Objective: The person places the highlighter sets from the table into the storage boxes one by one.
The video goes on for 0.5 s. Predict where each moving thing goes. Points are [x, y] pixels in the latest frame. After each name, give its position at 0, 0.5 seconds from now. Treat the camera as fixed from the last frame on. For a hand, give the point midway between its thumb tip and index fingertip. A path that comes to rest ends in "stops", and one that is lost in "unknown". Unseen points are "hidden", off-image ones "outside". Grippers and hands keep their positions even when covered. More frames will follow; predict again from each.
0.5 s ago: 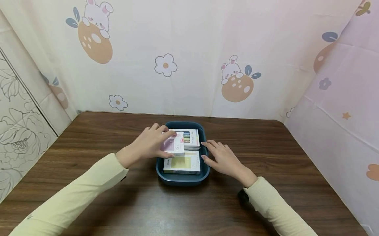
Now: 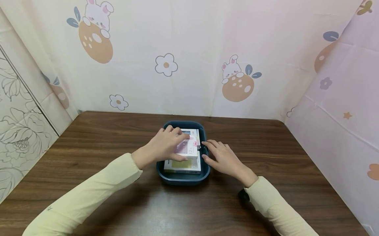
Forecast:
purple and white highlighter box: [185, 147] [188, 155]

